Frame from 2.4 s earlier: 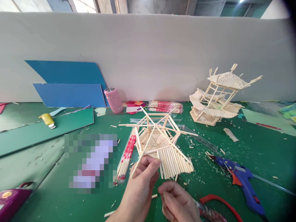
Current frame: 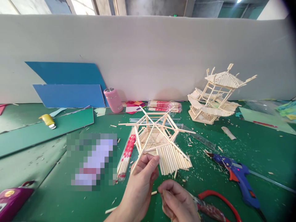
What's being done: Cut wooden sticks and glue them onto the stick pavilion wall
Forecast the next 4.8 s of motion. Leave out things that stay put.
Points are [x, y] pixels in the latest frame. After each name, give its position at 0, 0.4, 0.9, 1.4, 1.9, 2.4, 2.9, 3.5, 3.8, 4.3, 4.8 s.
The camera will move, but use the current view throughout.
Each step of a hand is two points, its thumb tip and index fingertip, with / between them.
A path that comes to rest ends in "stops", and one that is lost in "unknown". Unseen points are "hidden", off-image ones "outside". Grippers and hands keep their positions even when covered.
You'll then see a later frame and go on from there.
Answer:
short wooden stick offcut: hidden hidden hidden hidden hidden hidden hidden hidden hidden [164, 185] [172, 184]
left hand: [159, 155]/[156, 166] [159, 155]/[157, 164] [159, 155]/[157, 164] [161, 155]/[158, 164] [160, 156]/[158, 166] [161, 156]/[159, 165] [161, 156]/[159, 165] [165, 163]/[160, 169] [164, 162]/[160, 169] [161, 166]/[161, 174] [138, 202]/[142, 203]

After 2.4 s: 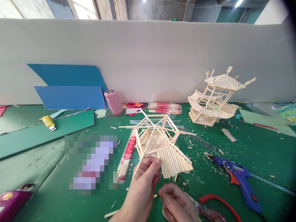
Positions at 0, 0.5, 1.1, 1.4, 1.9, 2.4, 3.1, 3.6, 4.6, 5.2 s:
long wooden stick: [131, 206] [131, 206] [131, 206] [131, 206] [131, 206] [136, 206] [155, 213] [157, 192] [165, 193] [167, 194]
short wooden stick offcut: hidden hidden hidden hidden [165, 188] [173, 187] stops
left hand: [161, 159]/[160, 168] [162, 159]/[160, 168] [166, 166]/[161, 172] [165, 165]/[161, 172] [161, 169]/[162, 177] [138, 206]/[142, 207] [161, 213]/outside [160, 185]/[164, 198] [167, 179]/[166, 198] [169, 181]/[168, 199]

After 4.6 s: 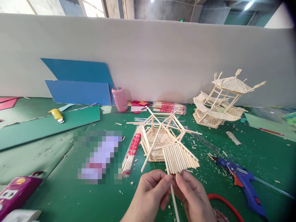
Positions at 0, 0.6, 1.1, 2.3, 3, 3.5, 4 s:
scissors with red and yellow handles: [221, 212] [221, 212] [221, 212] [221, 212] [212, 221] outside outside
long wooden stick: [172, 186] [173, 188] [175, 188] [173, 193] [163, 188] [161, 191] [162, 198]
left hand: [174, 173]/[172, 191] [176, 175]/[174, 192] [176, 174]/[175, 187] [174, 183]/[181, 192] [163, 190]/[168, 200] [163, 193]/[168, 207] [165, 199]/[171, 213]

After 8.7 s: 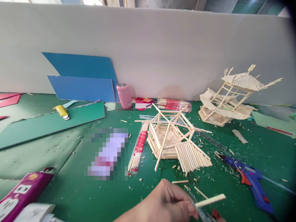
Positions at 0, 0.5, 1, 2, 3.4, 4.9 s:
scissors with red and yellow handles: hidden hidden outside [209, 203] [211, 197] [212, 204]
long wooden stick: [194, 206] [193, 208] [190, 200] hidden hidden [149, 188]
cut wooden stick piece: hidden hidden hidden [194, 199] hidden [176, 184]
left hand: [202, 204]/outside [202, 208]/outside [194, 204]/outside [181, 200]/[183, 211] [166, 193]/[166, 203] [179, 185]/[181, 193]

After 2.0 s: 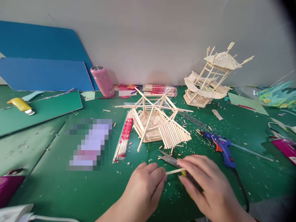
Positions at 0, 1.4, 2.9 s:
scissors with red and yellow handles: [187, 172] [190, 166] [191, 172]
cut wooden stick piece: [176, 171] hidden [159, 162]
left hand: [164, 174]/[167, 183] [151, 172]/[153, 180] [162, 162]/[164, 169]
right hand: [186, 176]/[180, 164] [173, 180]/[170, 193] [199, 172]/[194, 163]

